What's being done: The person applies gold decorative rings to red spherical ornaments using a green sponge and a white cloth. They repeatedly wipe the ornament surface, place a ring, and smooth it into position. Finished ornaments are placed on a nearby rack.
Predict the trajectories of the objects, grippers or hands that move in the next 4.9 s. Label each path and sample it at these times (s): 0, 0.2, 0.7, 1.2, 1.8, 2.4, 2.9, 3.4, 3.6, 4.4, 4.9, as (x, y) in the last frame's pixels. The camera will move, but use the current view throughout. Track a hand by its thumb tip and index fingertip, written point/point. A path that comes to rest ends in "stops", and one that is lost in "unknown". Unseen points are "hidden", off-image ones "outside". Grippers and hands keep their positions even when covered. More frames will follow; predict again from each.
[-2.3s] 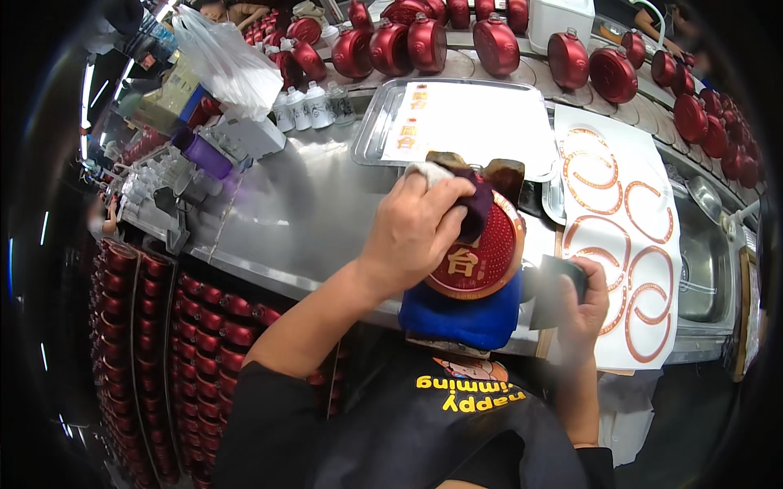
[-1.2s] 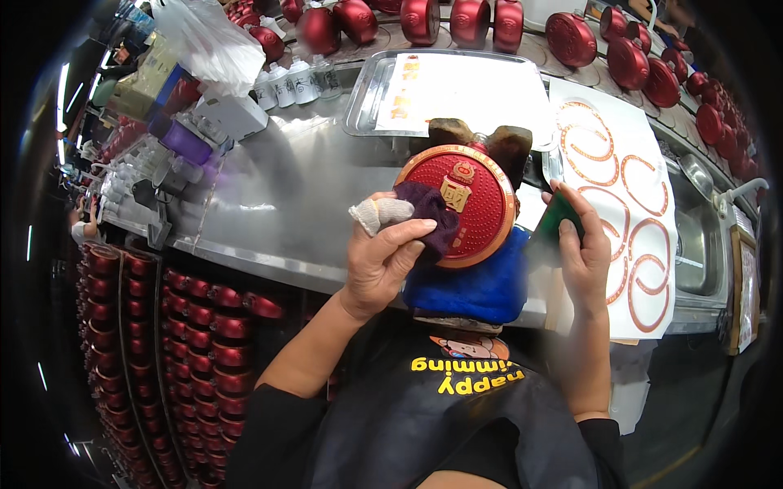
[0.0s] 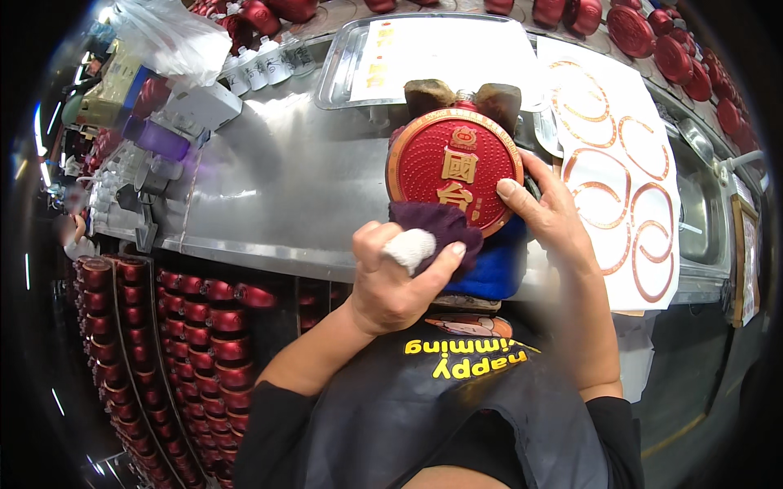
red round bottle with gold ring: (455, 171) (454, 172) (453, 171) (459, 170) (455, 172) (462, 172) (458, 170) (453, 174) (451, 164) (358, 247) (270, 419)
purple cloth: (438, 232) (464, 215) (414, 190) (450, 184) (423, 202) (435, 160) (449, 189) (378, 190) (362, 211) stops
left hand: (440, 265)/(460, 251) (468, 260)/(486, 242) (403, 195)/(404, 175) (440, 215)/(459, 191) (426, 242)/(444, 223) (429, 178)/(446, 153) (441, 210)/(463, 180) (377, 196)/(376, 174) (402, 157)/(402, 135) (466, 184)/(439, 171) (246, 431)/(246, 429)
right hand: (497, 183)/(505, 151) (494, 184)/(505, 151) (499, 186)/(504, 153) (498, 187)/(501, 157) (495, 186)/(501, 152) (492, 189)/(501, 159) (493, 191)/(499, 160) (495, 191)/(501, 158) (504, 185)/(517, 137) (507, 20)/(507, 6) (373, 221)/(365, 191)

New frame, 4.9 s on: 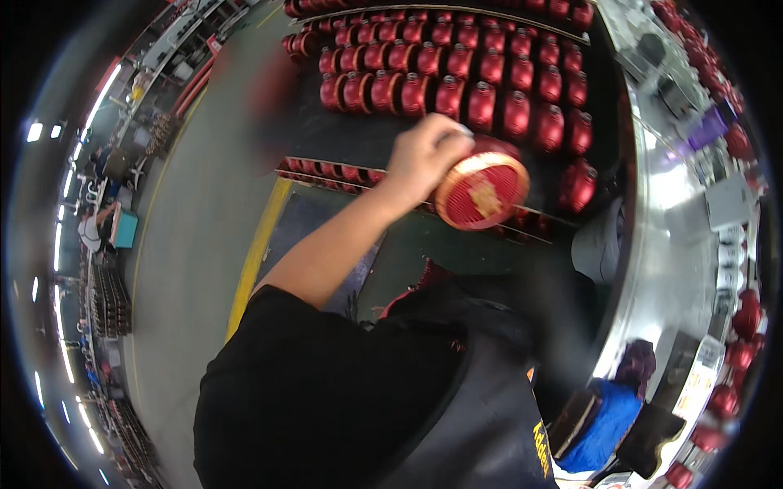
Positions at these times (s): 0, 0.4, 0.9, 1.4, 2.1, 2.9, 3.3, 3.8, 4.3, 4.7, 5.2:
red round bottle with gold ring: (482, 187) (302, 120) (318, 99) hidden hidden hidden hidden hidden hidden hidden hidden
red round bottle: hidden hidden hidden outside (630, 446) (635, 444) (634, 444) (631, 441) (642, 444) stops
gold character decal: hidden hidden hidden hidden hidden hidden hidden outside (631, 459) (630, 451) (632, 450)
left hand: (465, 142)/(459, 136) (293, 99)/(284, 104) (313, 81)/(304, 83) (440, 53)/(436, 44) (653, 437)/(656, 419) (646, 438)/(659, 415) (654, 433)/(659, 417) (656, 429)/(658, 415) (644, 447)/(673, 410) (614, 442)/(674, 419) (612, 444)/(674, 423)
right hand: (622, 352)/(635, 341) (678, 366)/(684, 365) unknown

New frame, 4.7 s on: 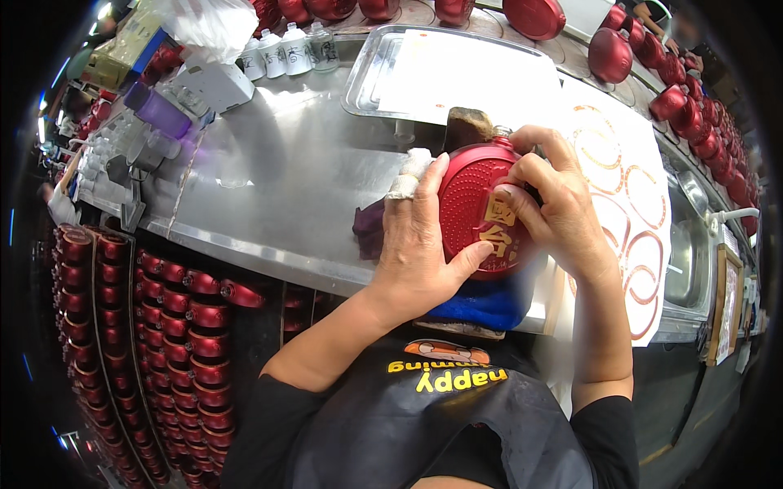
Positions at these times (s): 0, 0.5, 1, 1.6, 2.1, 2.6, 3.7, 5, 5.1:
left hand: (484, 250)/(441, 155) (487, 251)/(448, 154) (485, 244)/(444, 156) (481, 248)/(442, 156) (501, 186)/(464, 146) (501, 184)/(463, 149) (475, 217)/(442, 148) (501, 313)/(510, 227) (505, 304)/(514, 234)
right hand: (505, 189)/(518, 179) (505, 187)/(519, 179) (502, 183)/(517, 177) (511, 168)/(526, 161) (520, 208)/(537, 173) (518, 209)/(535, 174) unknown

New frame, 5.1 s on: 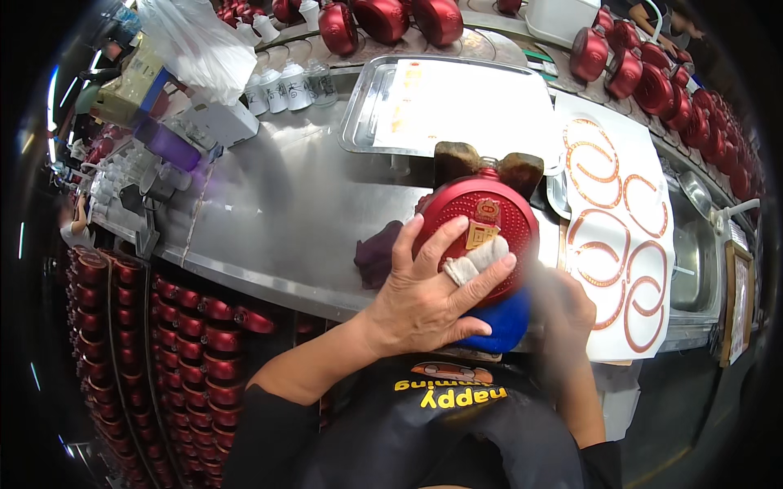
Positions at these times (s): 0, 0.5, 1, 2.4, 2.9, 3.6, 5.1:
green scraper: hidden (551, 234) (541, 221) (543, 223) (533, 222) (565, 236) hidden
left hand: (498, 329)/(505, 261) (483, 217)/(466, 160) (475, 214)/(465, 174) (483, 209)/(470, 171) (476, 218)/(479, 202) (483, 269)/(510, 238) (462, 322)/(404, 228)
right hand: (544, 289)/(546, 276) (542, 233)/(546, 212) (535, 219)/(537, 209) (537, 220)/(541, 206) (526, 221)/(528, 208) (561, 222)/(564, 209) (472, 287)/(469, 284)

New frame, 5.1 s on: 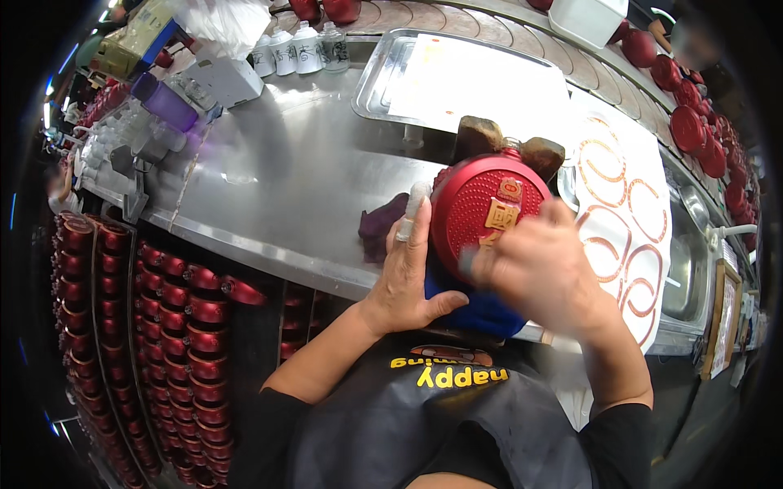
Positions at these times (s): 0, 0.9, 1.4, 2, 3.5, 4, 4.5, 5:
gold ring decal: (599, 147) (599, 147) (597, 134) (622, 169) (506, 173) stops
left hand: (469, 304)/(419, 200) (489, 297)/(505, 241) (440, 307)/(443, 247) (592, 184)/(616, 122) (486, 165)/(467, 167) (483, 163)/(467, 166) (476, 157)/(462, 164) (467, 158)/(462, 163)
right hand: (488, 267)/(487, 263) (643, 251)/(636, 230) (607, 115)/(615, 109) (639, 159)/(647, 161) (528, 213)/(525, 174) (527, 209)/(524, 171) (525, 209)/(525, 172) (521, 214)/(523, 173)

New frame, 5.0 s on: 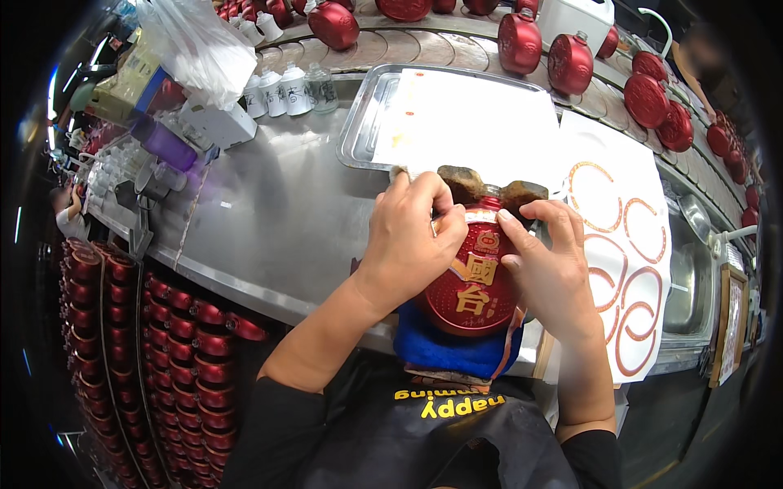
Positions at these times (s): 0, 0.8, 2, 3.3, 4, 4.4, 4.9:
gold ring decal: (482, 216) (489, 218) (463, 219) (470, 217) (473, 216) (465, 216) (459, 222)
left hand: (447, 207)/(443, 211) (470, 247)/(470, 214) (444, 233)/(435, 239) (460, 258)/(465, 225) (454, 230)/(435, 235) (440, 223)/(424, 240) (442, 230)/(427, 236)
right hand: (505, 258)/(505, 218) (508, 255)/(510, 216) (497, 255)/(483, 210) (501, 251)/(494, 210) (504, 253)/(504, 211) (497, 254)/(489, 214) (496, 256)/(477, 219)

